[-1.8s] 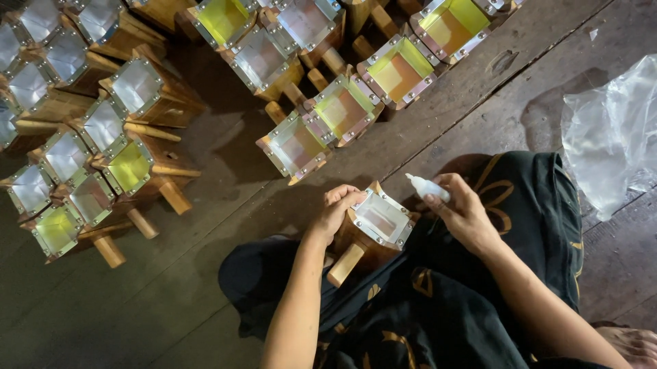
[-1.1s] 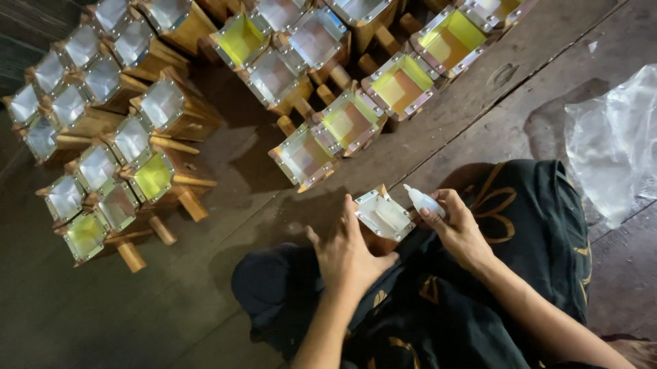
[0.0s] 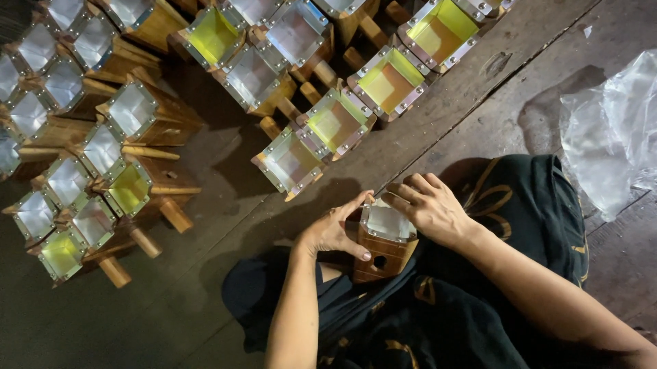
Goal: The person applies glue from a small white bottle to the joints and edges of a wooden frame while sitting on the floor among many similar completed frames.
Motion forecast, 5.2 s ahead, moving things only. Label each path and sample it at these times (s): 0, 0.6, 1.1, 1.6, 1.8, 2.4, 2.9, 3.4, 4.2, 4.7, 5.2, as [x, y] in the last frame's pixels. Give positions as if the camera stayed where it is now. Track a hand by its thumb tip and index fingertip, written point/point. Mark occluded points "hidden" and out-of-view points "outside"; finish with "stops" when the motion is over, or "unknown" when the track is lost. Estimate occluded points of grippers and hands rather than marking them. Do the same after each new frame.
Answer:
small white glue bottle: [394, 194] [385, 196] [389, 199] [409, 211] [409, 213] [402, 212] [402, 210] [400, 207] [373, 206] [417, 197] [405, 209]
wooden box frame with peg and clear metal-edged top: [385, 240] [384, 239] [384, 239] [373, 238] [375, 239] [374, 239] [374, 237] [374, 239] [373, 240] [369, 228] [384, 231]
left hand: [368, 262]/[365, 194] [369, 262]/[366, 193] [368, 261]/[363, 193] [363, 269]/[350, 191] [365, 268]/[352, 192] [363, 264]/[352, 192] [365, 264]/[352, 191] [363, 270]/[350, 191] [365, 271]/[352, 192] [361, 269]/[339, 189] [375, 271]/[357, 193]
right hand: [392, 200]/[390, 201] [387, 207]/[385, 204] [392, 202]/[390, 201] [418, 211]/[413, 209] [411, 214]/[409, 212] [402, 221]/[406, 215] [402, 216]/[403, 214] [415, 202]/[409, 204] [377, 213]/[378, 211] [423, 197]/[424, 186] [422, 203]/[411, 204]

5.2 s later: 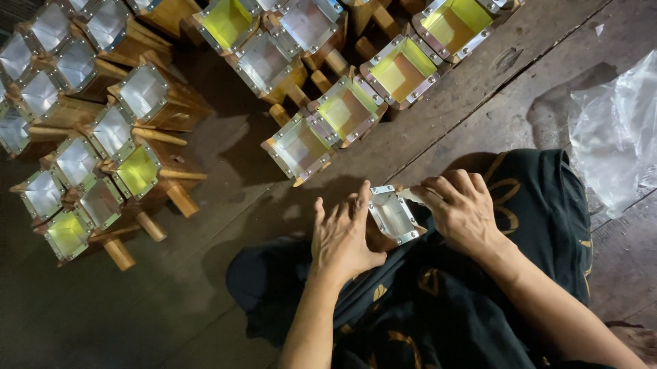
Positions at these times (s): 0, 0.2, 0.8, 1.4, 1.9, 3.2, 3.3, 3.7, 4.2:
small white glue bottle: [414, 194] [411, 193] [416, 197] [420, 158] [419, 167] stops
wooden box frame with peg and clear metal-edged top: [390, 218] [391, 219] [393, 217] [369, 211] [361, 222] [375, 224] [374, 225] [331, 271] [251, 302]
left hand: [380, 257]/[365, 180] [380, 258]/[366, 180] [384, 255]/[367, 180] [382, 236]/[329, 204] [394, 257]/[318, 211] [353, 216]/[330, 208] [350, 224]/[335, 214] [323, 261]/[295, 235] [228, 278]/[236, 232]
right hand: [429, 191]/[418, 193] [421, 192]/[415, 193] [421, 195]/[426, 198] [414, 165]/[424, 155] [440, 176]/[445, 151] [397, 211]/[409, 200] [399, 216]/[406, 208] [372, 252]/[368, 196] [273, 249]/[256, 243]

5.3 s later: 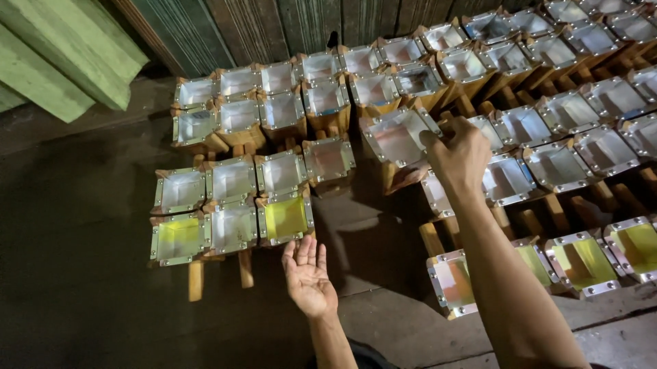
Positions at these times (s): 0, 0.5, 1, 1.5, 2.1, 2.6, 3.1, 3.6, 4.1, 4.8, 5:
wooden box frame with peg and clear metal-edged top: [400, 145] [385, 157] [380, 175] [380, 163] [377, 154] [380, 165] stops
wooden box frame with peg and clear metal-edged top: [330, 163] [330, 163] [330, 163] [330, 163] [330, 163] [326, 155] [464, 318] outside outside outside outside
left hand: [287, 261]/[294, 243] [292, 261]/[297, 243] [295, 259]/[300, 243] [298, 258]/[301, 244] [299, 259]/[302, 243] [299, 255]/[302, 244] [307, 270]/[305, 274] outside outside outside outside
right hand: [429, 136]/[436, 138] [412, 151]/[422, 143] [384, 195]/[383, 183] [390, 196]/[382, 182] [373, 175]/[365, 162] [347, 175]/[329, 158] [496, 354]/outside outside outside outside outside

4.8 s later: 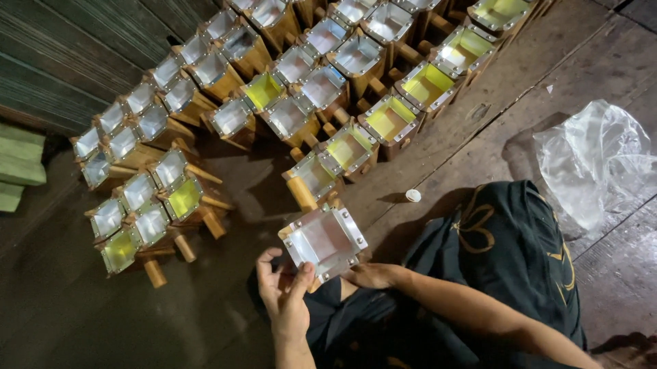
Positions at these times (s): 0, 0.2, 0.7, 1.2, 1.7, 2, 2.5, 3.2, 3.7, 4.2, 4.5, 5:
small white glue bottle: [413, 196] [413, 196] [416, 196] [419, 193] [399, 201] [414, 204] [452, 205] [369, 266] [362, 263] stops
wooden box frame with peg and clear metal-edged top: [322, 244] [336, 239] [374, 233] [372, 232] [369, 233] [385, 242] [361, 218] [321, 225] [326, 224] stops
left hand: [308, 266]/[284, 254] [327, 262]/[302, 250] [363, 252]/[342, 244] [361, 248]/[344, 242] [353, 246]/[339, 238] [380, 249]/[354, 240] [368, 260]/[339, 256] [334, 265]/[303, 261] [339, 262]/[310, 262] [343, 259]/[312, 259] [341, 262]/[312, 262] [336, 266]/[306, 261]
right hand: [336, 271]/[334, 266] [389, 273]/[397, 269] [414, 206]/[416, 184] [411, 196]/[413, 189] [392, 207]/[392, 195] [406, 210]/[405, 196] [446, 218]/[460, 196] [376, 276]/[377, 259] [370, 277]/[369, 261] [372, 274]/[369, 260] [371, 277]/[367, 262] [371, 281]/[367, 265]

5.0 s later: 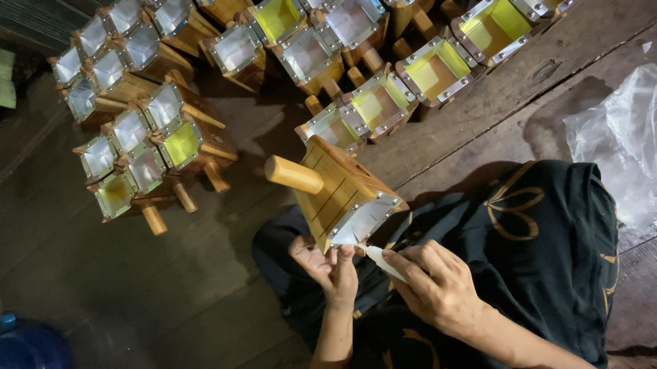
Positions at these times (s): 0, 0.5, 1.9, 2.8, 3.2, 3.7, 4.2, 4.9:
small white glue bottle: [385, 260] [386, 261] [434, 232] [431, 235] [416, 241] [410, 240] [409, 241] [470, 235]
wooden box frame with peg and clear metal-edged top: [343, 196] [340, 196] [351, 199] [352, 203] [339, 210] [338, 210] [340, 210] [384, 253]
left hand: [349, 246]/[315, 236] [355, 243]/[321, 242] [370, 250]/[336, 249] [379, 249]/[340, 243] [380, 247]/[347, 235] [382, 244]/[352, 234] [381, 243]/[355, 231] [393, 242]/[378, 220]
right hand: [390, 270]/[388, 252] [389, 270]/[387, 254] [432, 234]/[437, 222] [431, 235]/[433, 226] [415, 245]/[420, 234] [414, 250]/[414, 236] [409, 248]/[413, 236] [476, 236]/[472, 227]

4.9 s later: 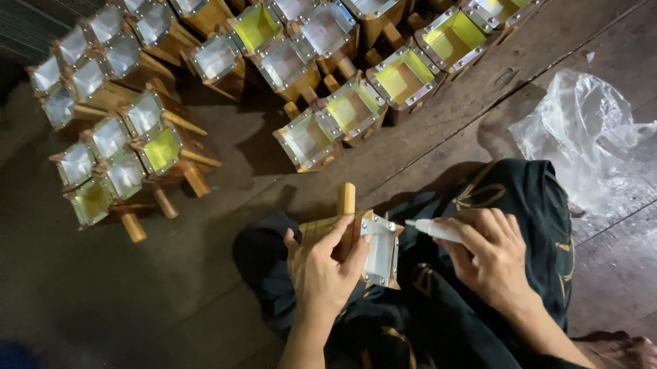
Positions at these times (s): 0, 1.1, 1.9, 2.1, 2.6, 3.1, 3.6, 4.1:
small white glue bottle: [436, 230] [414, 237] [421, 235] [423, 219] [404, 215] [401, 214] [398, 213] [465, 191]
wooden box frame with peg and clear metal-edged top: [357, 249] [363, 245] [366, 247] [364, 252] [370, 252] [369, 250] [369, 249] [374, 237]
left hand: [365, 238]/[351, 218] [362, 219]/[351, 206] [364, 219]/[357, 207] [356, 219]/[365, 216] [377, 216]/[375, 215] [374, 214]/[372, 214] [373, 212]/[371, 219] [351, 215]/[354, 202]
right hand: [442, 230]/[438, 222] [428, 233]/[414, 231] [424, 236]/[420, 230] [442, 218]/[428, 212] [415, 213]/[401, 215] [410, 212]/[401, 216] [406, 212]/[398, 218] [463, 200]/[472, 180]

